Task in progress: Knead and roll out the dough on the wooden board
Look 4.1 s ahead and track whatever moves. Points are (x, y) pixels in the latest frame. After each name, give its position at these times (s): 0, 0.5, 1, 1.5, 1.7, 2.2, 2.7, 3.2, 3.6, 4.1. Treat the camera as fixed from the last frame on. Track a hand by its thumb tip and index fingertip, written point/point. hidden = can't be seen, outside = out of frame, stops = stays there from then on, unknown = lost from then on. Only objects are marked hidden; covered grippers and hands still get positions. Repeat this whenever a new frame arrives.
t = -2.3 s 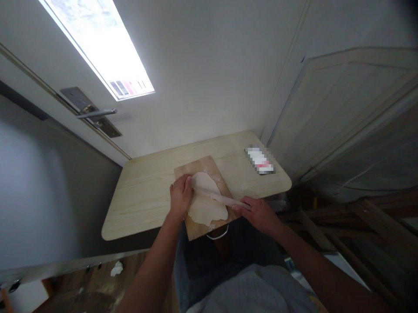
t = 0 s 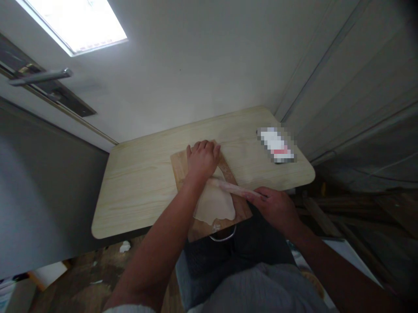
left hand: (219, 147)/(215, 148) (204, 168)/(205, 162) (206, 191)/(206, 182) (209, 197)/(206, 181) (210, 196)/(206, 179) (212, 182)/(211, 175) (219, 161)/(216, 154) (222, 158)/(219, 151) (224, 154)/(221, 148) (226, 149)/(223, 146)
right hand: (246, 193)/(254, 203) (243, 198)/(253, 203) (247, 206)/(251, 202) (253, 210)/(252, 201) (253, 207)/(251, 200) (253, 203)/(251, 200) (251, 206)/(252, 204) (247, 203)/(252, 204) (248, 200)/(253, 203) (250, 195)/(254, 201)

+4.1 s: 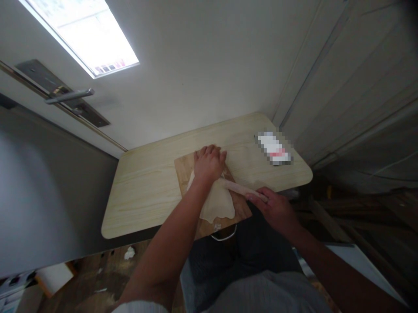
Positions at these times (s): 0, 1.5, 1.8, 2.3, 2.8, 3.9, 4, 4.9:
wooden rolling pin: (234, 187) (221, 194) (222, 197) (221, 201) (223, 196) (222, 183) (221, 182) (222, 189)
left hand: (225, 153)/(223, 150) (200, 165)/(200, 161) (200, 165)/(200, 160) (202, 183)/(199, 173) (201, 176)/(198, 166) (199, 155)/(196, 156) (198, 155)/(197, 156) (205, 169)/(205, 162)
right hand: (249, 195)/(254, 201) (239, 205)/(243, 204) (240, 210)/(243, 205) (242, 203)/(246, 196) (237, 188)/(245, 184) (240, 165)/(243, 171) (240, 165)/(243, 172) (236, 196)/(245, 203)

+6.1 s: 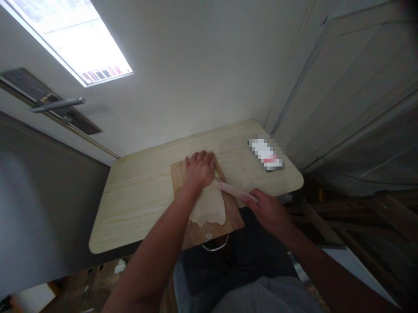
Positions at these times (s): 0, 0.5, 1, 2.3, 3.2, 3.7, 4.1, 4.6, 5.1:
wooden rolling pin: (227, 188) (230, 182) (231, 178) (229, 210) (237, 203) (241, 201) (243, 200) (236, 199) (217, 201)
left hand: (214, 160)/(214, 154) (219, 152)/(217, 147) (222, 146)/(218, 147) (226, 175)/(226, 169) (236, 165)/(234, 160) (241, 160)/(236, 158) (245, 155)/(238, 154) (229, 156)/(228, 157) (197, 173)/(197, 171)
right hand: (243, 197)/(249, 203) (247, 190)/(253, 201) (250, 185)/(252, 196) (243, 230)/(246, 235) (249, 220)/(256, 224) (257, 213)/(258, 224) (259, 211)/(260, 218) (249, 218)/(253, 225) (237, 212)/(236, 204)

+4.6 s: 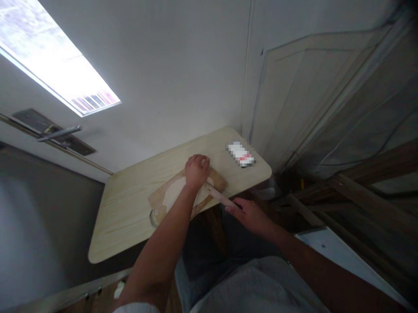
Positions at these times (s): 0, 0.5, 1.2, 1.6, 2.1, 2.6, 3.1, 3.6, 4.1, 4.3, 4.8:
wooden rolling pin: (216, 194) (201, 197) (206, 193) (206, 190) (206, 188) (205, 185) (207, 190) (205, 192) (206, 194) (208, 192) (208, 191)
left hand: (207, 159)/(207, 160) (181, 176)/(182, 175) (194, 175)/(187, 172) (195, 171)/(186, 169) (195, 168)/(186, 167) (192, 165)/(186, 167) (197, 167)/(194, 170) (192, 172)/(193, 173) (189, 177)/(188, 175) (192, 176)/(188, 175) (197, 177)/(193, 171)
right hand: (226, 207)/(232, 214) (217, 204)/(217, 198) (217, 193)/(226, 181) (216, 188)/(226, 178) (215, 185)/(223, 178) (214, 180)/(223, 178) (215, 190)/(227, 191) (219, 193)/(230, 198) (220, 196)/(231, 200) (220, 194)/(230, 197) (218, 193)/(227, 189)

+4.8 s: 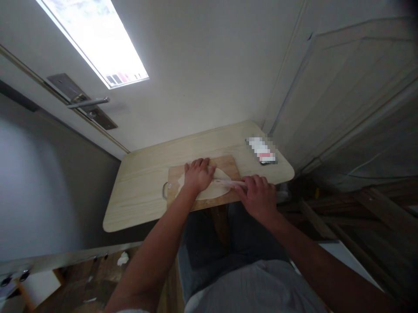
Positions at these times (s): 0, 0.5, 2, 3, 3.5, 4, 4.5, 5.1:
wooden rolling pin: (224, 183) (224, 182) (224, 176) (224, 172) stops
left hand: (214, 167)/(210, 160) (212, 166)/(209, 161) (211, 156)/(207, 161) (211, 152)/(206, 160) (210, 150)/(205, 157) (211, 158)/(208, 160) (213, 163)/(208, 161) (211, 161)/(208, 163)
right hand: (236, 186)/(244, 184) (238, 182)/(242, 177) (236, 169)/(243, 173) (237, 163)/(241, 169) (237, 161)/(241, 168) (233, 160)/(239, 166) (236, 164)/(241, 167) (236, 165)/(241, 168)

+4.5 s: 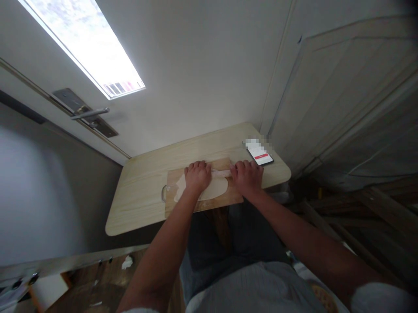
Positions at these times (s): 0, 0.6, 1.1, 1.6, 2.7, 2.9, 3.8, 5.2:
wooden rolling pin: (221, 174) (221, 172) (221, 172) (221, 170) (221, 168) (220, 167) (221, 165) (222, 169)
left hand: (209, 166)/(205, 164) (207, 165)/(205, 166) (207, 163)/(205, 165) (206, 162)/(205, 163) (207, 159)/(205, 161) (207, 158)/(206, 161) (208, 155)/(205, 159) (209, 162)/(207, 159)
right hand: (232, 167)/(237, 169) (232, 168)/(238, 170) (232, 166)/(237, 168) (231, 164)/(237, 167) (231, 160)/(237, 164) (231, 159)/(237, 164) (231, 158)/(236, 162) (232, 166)/(233, 163)

